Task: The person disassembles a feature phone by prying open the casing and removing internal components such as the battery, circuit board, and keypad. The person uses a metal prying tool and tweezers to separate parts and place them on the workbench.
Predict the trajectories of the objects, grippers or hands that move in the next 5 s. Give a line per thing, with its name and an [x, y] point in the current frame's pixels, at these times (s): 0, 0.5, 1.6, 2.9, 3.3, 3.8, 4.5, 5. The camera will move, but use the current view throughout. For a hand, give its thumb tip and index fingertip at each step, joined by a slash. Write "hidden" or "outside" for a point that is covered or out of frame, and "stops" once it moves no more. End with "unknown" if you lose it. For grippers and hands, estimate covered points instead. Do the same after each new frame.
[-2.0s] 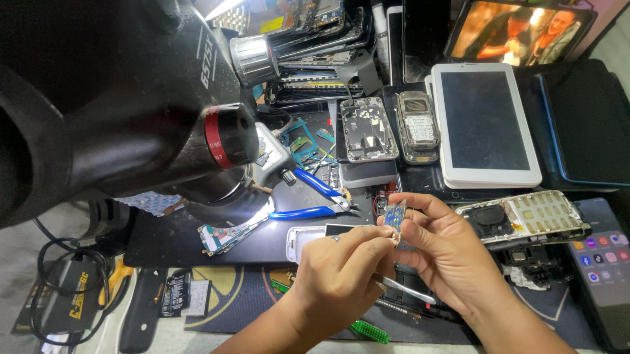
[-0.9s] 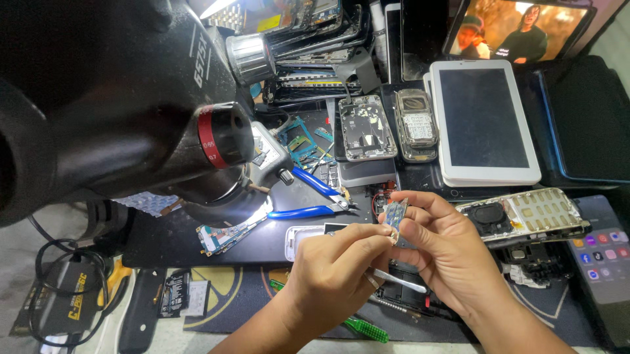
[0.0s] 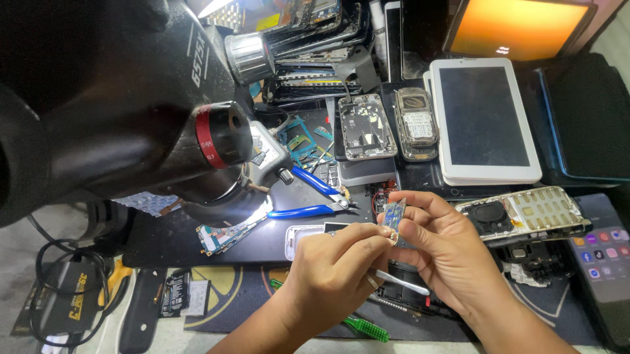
small blue circuit board: [394, 219] [395, 220] [401, 209] [385, 221] [383, 217] [386, 214] [335, 246] hidden
metal prying tool: [387, 277] [388, 278] [357, 263] [348, 256] [363, 255] [353, 245] [318, 278] [241, 225]
left hand: [378, 267]/[388, 241] [382, 260]/[385, 242] [374, 238]/[381, 222] [365, 233]/[359, 232] [380, 246]/[378, 205] [366, 243]/[380, 209] [325, 274]/[320, 261] [233, 230]/[230, 213]
right hand: [404, 223]/[394, 197] [403, 224]/[396, 199] [421, 203]/[399, 184] [403, 215]/[396, 209] [401, 223]/[396, 210] [397, 231]/[395, 196] [409, 216]/[409, 194] [449, 202]/[463, 233]

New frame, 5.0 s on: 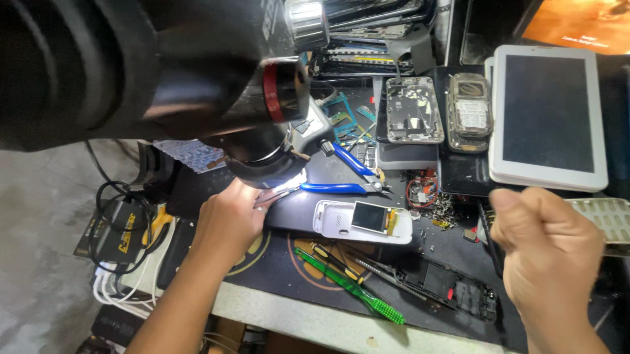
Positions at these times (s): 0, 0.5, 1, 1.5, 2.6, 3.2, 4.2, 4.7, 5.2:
metal prying tool: [274, 196] [336, 266] [371, 230] [376, 224] [372, 184] [376, 198] [383, 216] [380, 231] [380, 232]
black plastic phone housing frame: [455, 288] [443, 271] [451, 272] [495, 259] [447, 227] [446, 226] [445, 215] [435, 205] [432, 211]
small black speaker module: hidden hidden hidden hidden [430, 193] [432, 191] [440, 181] stops
left hand: [266, 200]/[265, 182] [333, 249]/[339, 220] [362, 241]/[365, 233] [381, 228]/[389, 210] [401, 192]/[402, 185] [405, 203]/[406, 193] [416, 211]/[419, 194] [399, 198]/[408, 221] [400, 194]/[403, 218]
right hand: [504, 200]/[514, 236] [419, 301]/[423, 253] [426, 303]/[426, 254] [444, 266]/[462, 217] [457, 202]/[434, 191] [468, 204]/[437, 194] [471, 205]/[443, 186] [433, 237]/[456, 178] [429, 236]/[449, 186]

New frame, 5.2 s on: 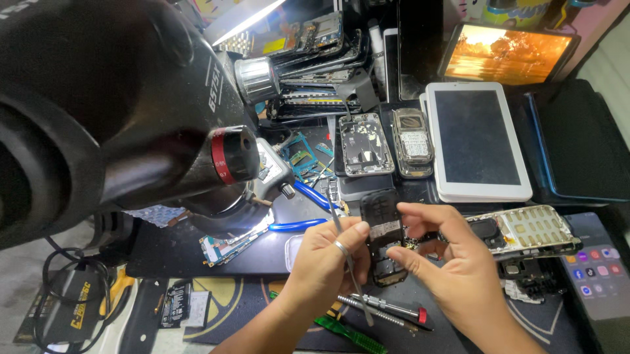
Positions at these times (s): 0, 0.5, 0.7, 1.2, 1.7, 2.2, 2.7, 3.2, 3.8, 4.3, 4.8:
metal prying tool: [348, 261] [320, 246] [325, 257] [331, 260] [319, 246] [333, 290] [363, 294] [380, 295] [373, 291] [323, 254] [328, 256]
black plastic phone housing frame: [385, 238] [414, 236] [413, 236] [411, 237] [408, 242] [407, 246] [412, 243] [410, 244] [400, 247] [399, 243] [397, 243]
small black speaker module: [399, 205] [401, 205] [401, 205] [401, 207] [395, 213] [397, 215] [400, 211] [400, 213] [382, 215] stops
left hand: [362, 222]/[368, 244] [338, 234]/[369, 229] [369, 243]/[369, 232] [370, 245]/[370, 238] [355, 240]/[361, 235] [370, 261]/[377, 253] [383, 270]/[382, 259] [396, 274]/[382, 280] [386, 285]/[381, 274] [364, 237]/[358, 235] [370, 253]/[365, 246]
right hand: [393, 257]/[403, 209] [440, 208]/[402, 216] [435, 207]/[400, 223] [433, 207]/[398, 225] [427, 211]/[390, 235] [427, 215]/[398, 240] [431, 210]/[407, 238] [414, 226]/[394, 233] [404, 229]/[389, 238] [406, 225]/[388, 228] [406, 224]/[378, 225]

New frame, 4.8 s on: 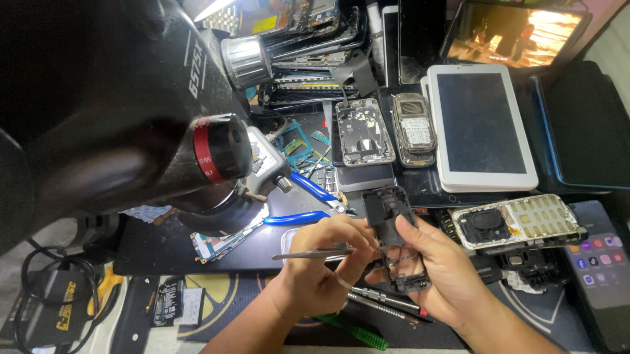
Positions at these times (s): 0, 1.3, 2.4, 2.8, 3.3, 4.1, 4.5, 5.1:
metal prying tool: [323, 255] [351, 269] [288, 294] [255, 307] [272, 322] [302, 241] [316, 245] [306, 239]
black plastic phone housing frame: [396, 239] [393, 243] [418, 227] [341, 245] [349, 248] [362, 254] stops
small black speaker module: [377, 208] [374, 217] [358, 214] [322, 215] [334, 228] [371, 218] [368, 225] [364, 223]
left hand: [367, 251]/[362, 244] [370, 242]/[358, 208] [350, 226]/[350, 214] [311, 230]/[300, 213] [321, 237]/[312, 227] [360, 232]/[351, 222] [368, 233]/[360, 210] [359, 237]/[359, 214]
right hand: [404, 218]/[375, 220] [400, 234]/[382, 218] [444, 210]/[409, 216] [372, 266]/[364, 213] [328, 264]/[319, 233] [383, 242]/[385, 208] [385, 241]/[380, 222] [392, 238]/[386, 223]

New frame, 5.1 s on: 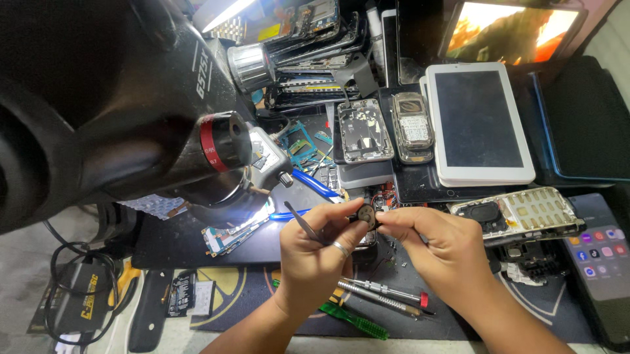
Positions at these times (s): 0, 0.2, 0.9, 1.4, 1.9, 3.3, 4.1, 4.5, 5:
metal prying tool: [310, 231] [310, 231] [302, 228] [301, 231] [316, 232] [349, 240] [354, 263] [360, 270] [369, 281]
small black speaker module: [366, 215] [366, 216] [363, 212] [363, 213] [365, 216] [377, 227] [358, 244] [358, 245] hidden
left hand: [361, 229]/[361, 207] [361, 229]/[361, 207] [359, 224]/[356, 201] [358, 226]/[356, 201] [363, 229]/[366, 199] [377, 233]/[372, 226] [369, 249]/[370, 233] [370, 241]/[368, 234] [360, 254]/[365, 241]
right hand: [393, 230]/[387, 215] [391, 230]/[387, 215] [388, 231]/[392, 216] [395, 238]/[386, 216] [395, 235]/[393, 220] [403, 213]/[394, 220] [390, 232]/[388, 232] [385, 243]/[380, 232] [388, 240]/[389, 242]

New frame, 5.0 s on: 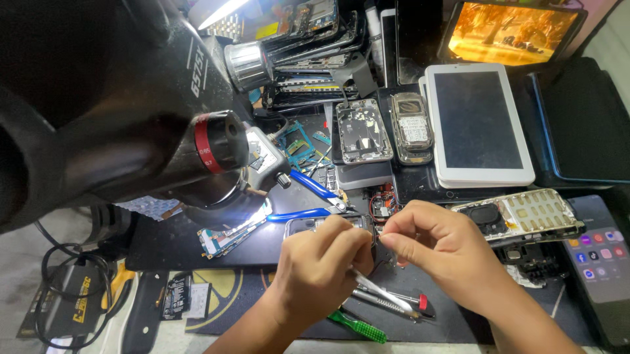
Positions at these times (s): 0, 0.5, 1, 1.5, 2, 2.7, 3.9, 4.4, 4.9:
metal prying tool: [368, 283] [372, 297] [372, 304] [381, 334] [381, 314] [378, 291] [353, 236] [397, 295] [391, 286]
small black speaker module: hidden hidden hidden hidden hidden hidden [437, 210] [436, 214] [425, 218]
left hand: [359, 255]/[364, 242] [366, 254]/[381, 231] [367, 261]/[376, 249] [381, 297]/[370, 296] [377, 264]/[381, 256] [374, 242]/[379, 231] [346, 262]/[340, 237] [388, 312]/[386, 303] [299, 311]/[308, 297]
right hand: [388, 241]/[388, 244] [392, 241]/[388, 241] [388, 255]/[392, 249] [402, 283]/[405, 275] [399, 266]/[402, 258] [399, 231]/[386, 230] [448, 184]/[439, 185] [436, 186]/[430, 184] [422, 198]/[424, 192]

